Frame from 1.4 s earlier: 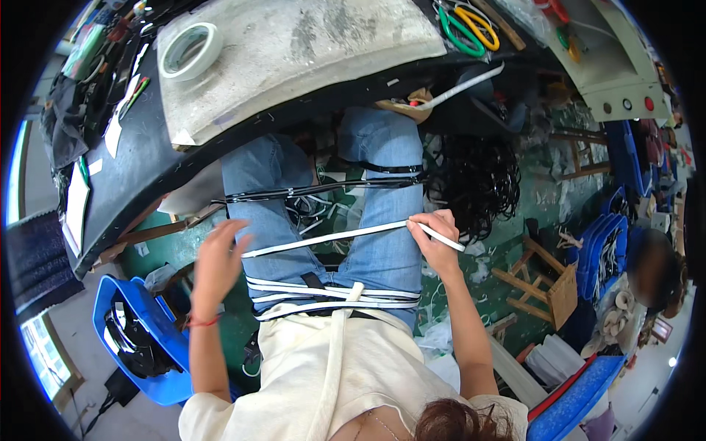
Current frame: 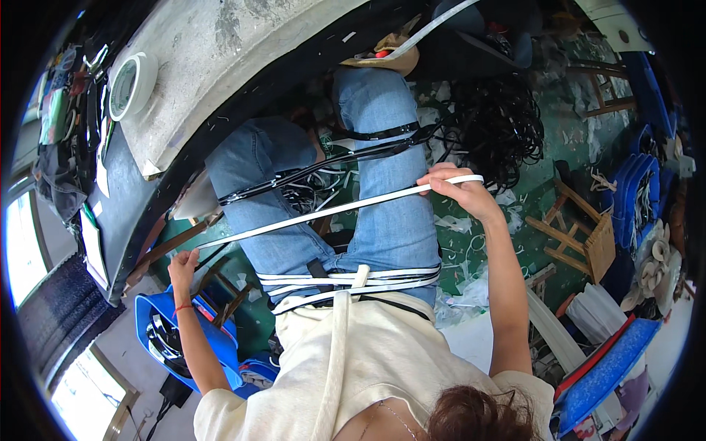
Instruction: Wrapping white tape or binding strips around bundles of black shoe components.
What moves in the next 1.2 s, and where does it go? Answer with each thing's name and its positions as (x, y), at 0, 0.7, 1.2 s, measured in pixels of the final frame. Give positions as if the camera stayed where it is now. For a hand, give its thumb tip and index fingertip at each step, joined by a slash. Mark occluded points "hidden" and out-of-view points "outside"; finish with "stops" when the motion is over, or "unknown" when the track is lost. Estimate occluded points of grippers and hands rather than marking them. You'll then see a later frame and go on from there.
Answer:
long white strip: (340, 208) (371, 206) (364, 208)
left hand: (195, 250)/(194, 259) (362, 211)/(354, 213) (238, 258)/(235, 259)

